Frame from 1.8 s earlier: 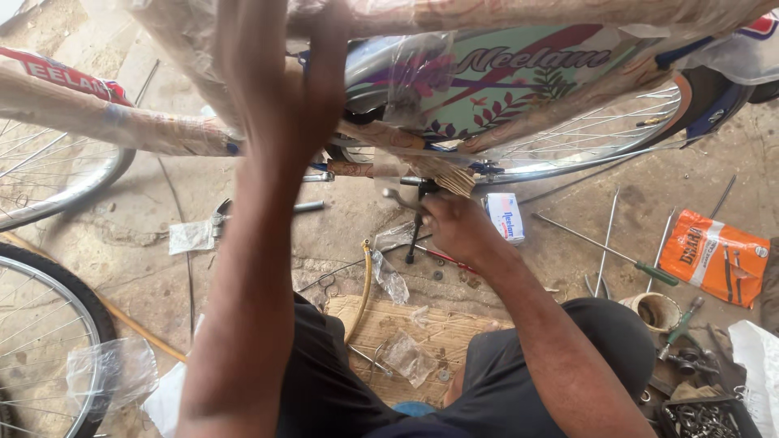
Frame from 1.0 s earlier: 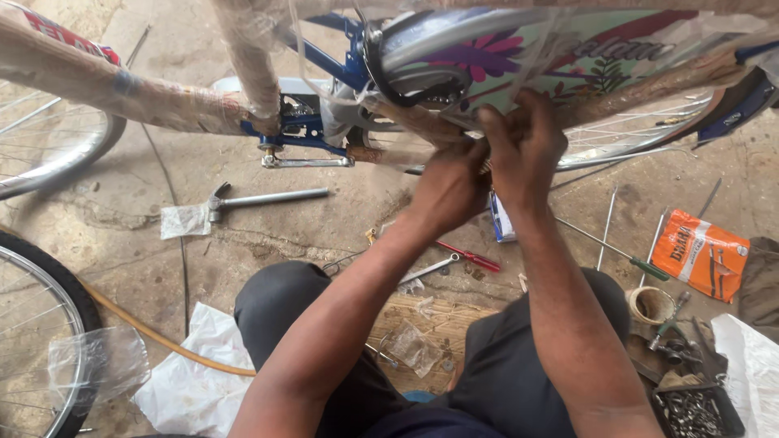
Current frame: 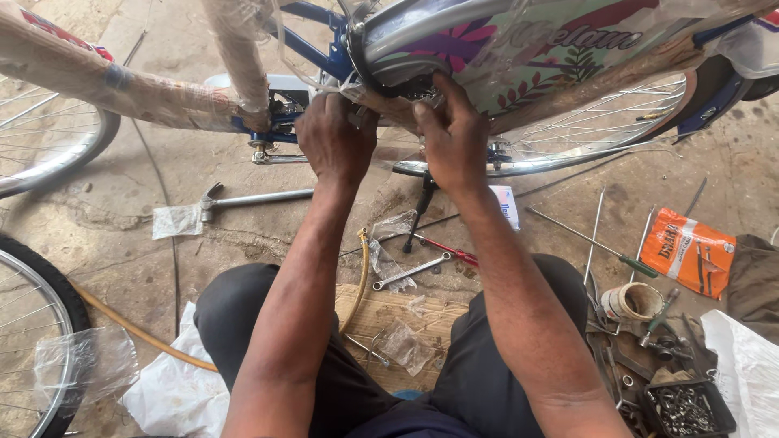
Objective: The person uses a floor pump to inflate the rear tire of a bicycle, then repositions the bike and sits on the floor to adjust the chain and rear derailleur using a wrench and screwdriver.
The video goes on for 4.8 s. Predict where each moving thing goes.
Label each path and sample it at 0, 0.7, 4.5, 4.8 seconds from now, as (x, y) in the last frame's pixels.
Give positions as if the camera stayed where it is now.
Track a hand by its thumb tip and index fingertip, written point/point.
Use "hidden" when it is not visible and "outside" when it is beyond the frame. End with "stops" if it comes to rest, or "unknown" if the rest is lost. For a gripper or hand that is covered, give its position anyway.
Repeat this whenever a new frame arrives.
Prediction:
left hand: (378, 101)/(349, 106) (365, 85)/(346, 80) (698, 288)/(701, 287) (694, 435)/(705, 433)
right hand: (420, 103)/(433, 68) (369, 137)/(392, 70) unknown

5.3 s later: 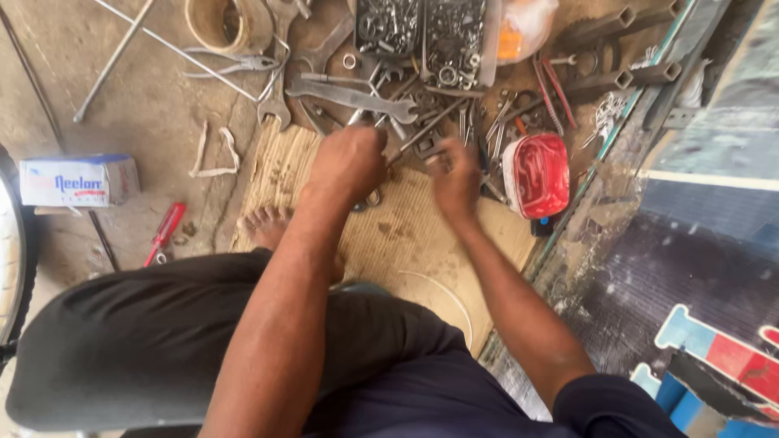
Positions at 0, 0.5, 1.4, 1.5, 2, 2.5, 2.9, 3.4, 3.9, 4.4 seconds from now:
translucent plastic tray of nuts and washers: (460, 43) (460, 43) (479, 82) (485, 85) (466, 81) (471, 80) (455, 107) stops
dark-handled cutting pliers: (436, 156) (432, 203) (397, 250) stops
left hand: (375, 157)/(376, 150) (372, 162)/(374, 157) (335, 123)/(338, 116) (331, 123)/(333, 116) (349, 135)/(343, 127) (379, 153)/(372, 141) (379, 152)/(372, 139) (366, 149)/(363, 142) (373, 145)/(368, 138) (365, 149)/(363, 141)
right hand: (433, 159)/(441, 146) (426, 188)/(428, 174) (482, 117)/(477, 120) (481, 117)/(481, 119) (468, 120)/(475, 115) (465, 118)/(476, 106) (483, 148)/(484, 135) (527, 125)/(551, 103) (528, 144)/(549, 126) (489, 59)/(491, 60)

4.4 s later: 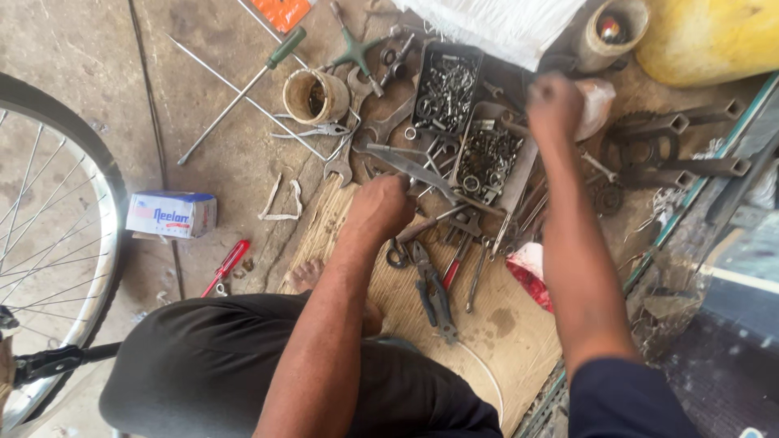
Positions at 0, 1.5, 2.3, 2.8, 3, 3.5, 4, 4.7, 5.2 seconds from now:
small silver combination wrench: (596, 164) hidden outside outside outside outside hidden hidden hidden
left hand: (405, 201)/(404, 192) outside outside outside outside outside outside outside outside
right hand: (535, 88)/(538, 88) outside outside outside outside outside outside outside unknown

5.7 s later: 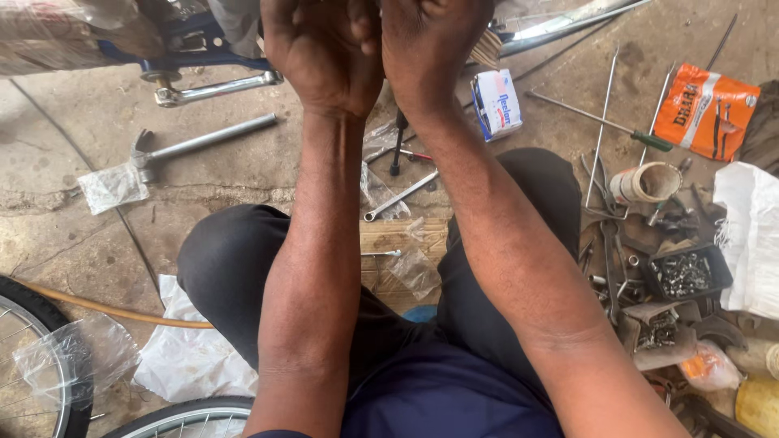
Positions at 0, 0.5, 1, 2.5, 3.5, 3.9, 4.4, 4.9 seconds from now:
left hand: outside outside/(362, 14) (304, 9)/outside unknown
right hand: outside/(391, 2) outside/(410, 28) outside/(393, 6) unknown

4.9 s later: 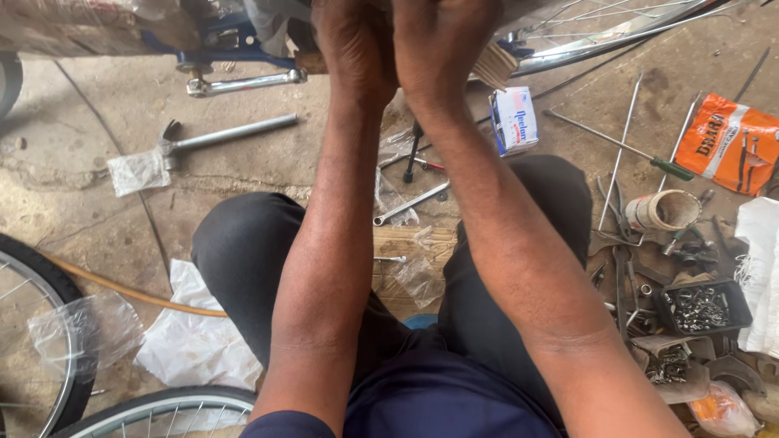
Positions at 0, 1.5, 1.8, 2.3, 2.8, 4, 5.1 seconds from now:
right hand: outside/(412, 3) outside outside outside outside (518, 9)/(528, 10) outside

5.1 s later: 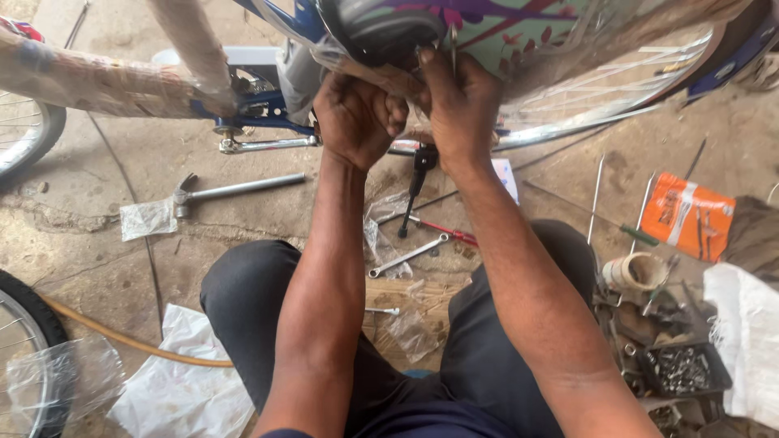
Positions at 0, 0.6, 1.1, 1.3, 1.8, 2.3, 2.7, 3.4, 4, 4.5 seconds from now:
small silver combination wrench: (453, 56) (442, 44) hidden hidden hidden (630, 152) hidden hidden hidden hidden
silver metal pliers: (583, 245) (583, 245) (583, 245) (583, 245) (603, 265) (612, 275) (617, 279) (612, 271) (647, 155) (533, 114)
left hand: (338, 55)/(391, 60) (335, 55)/(403, 62) (337, 66)/(372, 47) (320, 63)/(385, 74) (329, 64)/(343, 62) (627, 126)/(624, 161) (606, 134)/(597, 155) (404, 100)/(414, 86) (403, 64)/(412, 43) (410, 67)/(414, 77)
right hand: (428, 50)/(425, 72) (425, 49)/(417, 70) (408, 37)/(420, 49) (412, 53)/(415, 76) (498, 95)/(496, 102) (618, 161)/(633, 144) (601, 282)/(602, 287) (607, 257)/(622, 253) (640, 190)/(613, 167) (590, 148)/(570, 84)

